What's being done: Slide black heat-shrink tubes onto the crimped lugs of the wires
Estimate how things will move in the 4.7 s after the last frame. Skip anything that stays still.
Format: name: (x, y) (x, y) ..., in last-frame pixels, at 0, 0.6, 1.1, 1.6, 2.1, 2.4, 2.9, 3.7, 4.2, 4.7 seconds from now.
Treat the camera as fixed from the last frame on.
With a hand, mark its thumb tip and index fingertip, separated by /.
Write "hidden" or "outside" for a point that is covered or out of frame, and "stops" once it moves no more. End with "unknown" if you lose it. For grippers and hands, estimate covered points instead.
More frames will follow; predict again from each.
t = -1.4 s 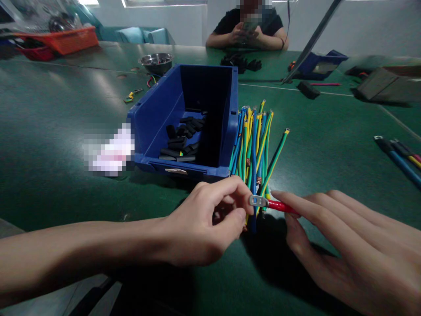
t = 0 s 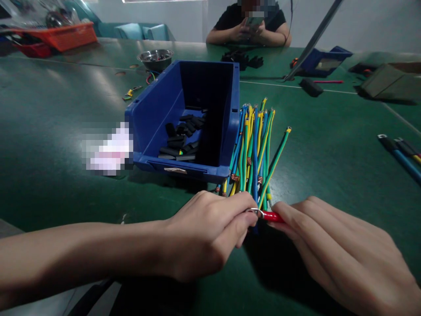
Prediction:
red wire with metal lugs: (289, 220) (300, 242) (295, 224) (287, 218) (293, 214) (291, 214) (285, 220) (289, 212) (283, 207) (294, 212)
left hand: (252, 215)/(247, 236) (254, 247)/(249, 254) (252, 217)/(237, 234) (251, 209)/(232, 238) (254, 202)/(238, 236) (255, 207)/(244, 226) (250, 214)/(238, 230) (250, 203)/(247, 225) (246, 199)/(243, 222) (252, 211)/(251, 229)
right hand: (291, 230)/(273, 214) (279, 242)/(282, 250) (280, 229)/(267, 209) (279, 228)/(276, 230) (285, 218)/(286, 220) (293, 217)/(275, 208) (274, 223)/(268, 222) (282, 215)/(270, 200) (298, 215)/(265, 199) (279, 219)/(284, 223)

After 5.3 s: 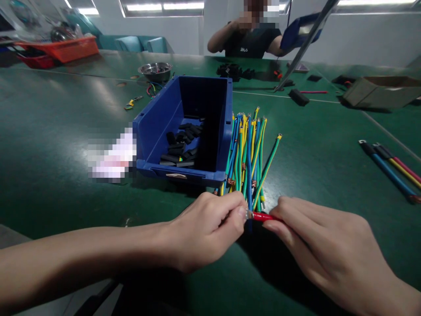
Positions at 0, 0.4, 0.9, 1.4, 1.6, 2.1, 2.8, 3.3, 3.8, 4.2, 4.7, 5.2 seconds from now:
red wire with metal lugs: (280, 220) (281, 214) (283, 217) (282, 219) (279, 218) (282, 215) (278, 208) (279, 203) (278, 212) (278, 213) (276, 208) (276, 209)
left hand: (244, 211)/(236, 230) (247, 201)/(239, 225) (250, 207)/(248, 231) (251, 210)/(233, 231) (250, 207)/(233, 227) (251, 201)/(235, 230) (248, 199)/(244, 219) (243, 197)/(234, 219) (243, 202)/(235, 224) (240, 204)/(230, 225) (243, 198)/(233, 219) (244, 202)/(235, 222)
right hand: (270, 225)/(277, 234) (269, 218)/(275, 220) (274, 218)/(270, 218) (271, 217)/(266, 217) (272, 214)/(264, 208) (272, 219)/(262, 209) (272, 210)/(267, 203) (277, 209)/(273, 197) (277, 213)/(276, 211) (272, 214)/(267, 210) (275, 217)/(272, 203) (276, 211)/(273, 206)

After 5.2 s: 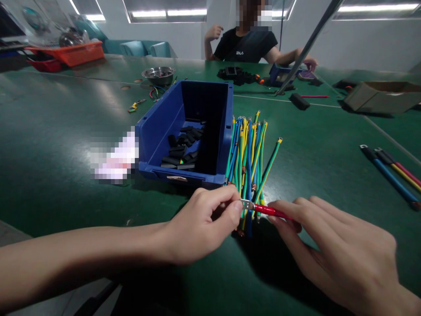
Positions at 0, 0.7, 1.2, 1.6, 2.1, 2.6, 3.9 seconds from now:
red wire with metal lugs: (275, 212) (278, 205) (277, 208) (277, 215) (297, 198) (301, 184) (315, 185)
left hand: (243, 205)/(235, 226) (243, 204)/(243, 217) (244, 200)/(234, 221) (245, 204)/(236, 227) (234, 231)/(236, 243) (186, 148)/(174, 150) (196, 144)/(191, 145)
right hand: (275, 215)/(272, 210) (275, 210)/(274, 205) (276, 212)/(274, 205) (280, 217)/(279, 216) (300, 206)/(290, 200) (297, 194)/(293, 188) (302, 183)/(316, 195)

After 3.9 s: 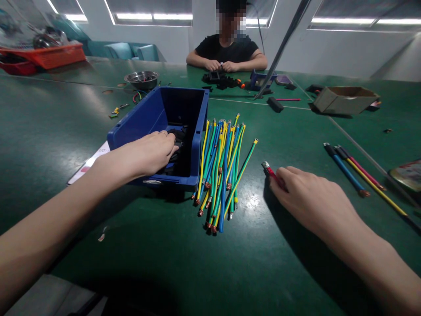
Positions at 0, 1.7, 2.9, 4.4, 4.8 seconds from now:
red wire with metal lugs: (280, 181) (324, 168) (325, 173) stops
long green-yellow wire with ring lug: (239, 176) (239, 176) (258, 193) (267, 193) (272, 191)
short green-yellow wire piece: hidden (173, 141) hidden (162, 172) (162, 172)
left hand: (174, 148)/(171, 149) (183, 144)/(165, 148) unknown
right hand: (271, 180)/(283, 190) (315, 162)/(327, 166) (249, 181)/(248, 178) (260, 179)/(254, 171) (262, 179)/(257, 167)

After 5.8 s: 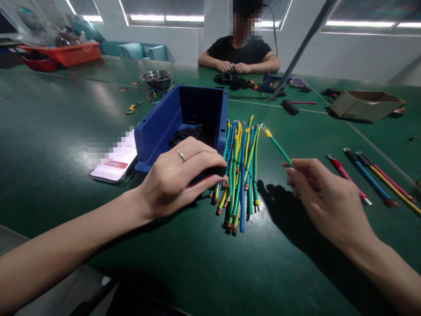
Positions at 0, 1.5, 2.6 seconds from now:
long green-yellow wire with ring lug: (306, 180) (311, 210) (292, 211)
black heat-shrink tube: (210, 173) (218, 186) (213, 202)
left hand: (222, 177)/(226, 167) (230, 194)/(230, 183) (225, 210)/(226, 202)
right hand: (289, 175)/(288, 172) (282, 203)/(276, 195) (267, 206)/(264, 200)

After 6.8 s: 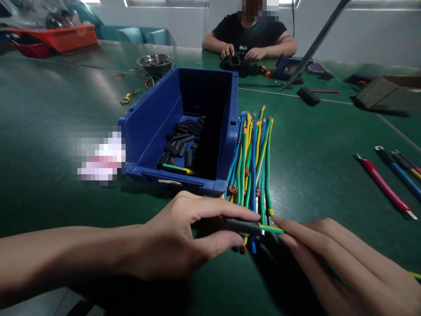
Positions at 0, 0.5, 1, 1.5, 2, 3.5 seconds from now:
long green-yellow wire with ring lug: (322, 243) (318, 235) (318, 233) (316, 233) (315, 243) (324, 232)
black heat-shrink tube: (243, 226) (252, 213) (252, 213) (252, 214) (256, 225) (260, 217)
left hand: (239, 240)/(258, 221) (239, 235)/(247, 195) (230, 217)/(237, 205) (233, 222)/(236, 207) (235, 230)/(240, 214) (232, 215)/(238, 212)
right hand: (290, 246)/(276, 226) (298, 240)/(284, 217) (301, 242)/(283, 218) (300, 240)/(281, 218) (290, 241)/(275, 222) (295, 234)/(278, 220)

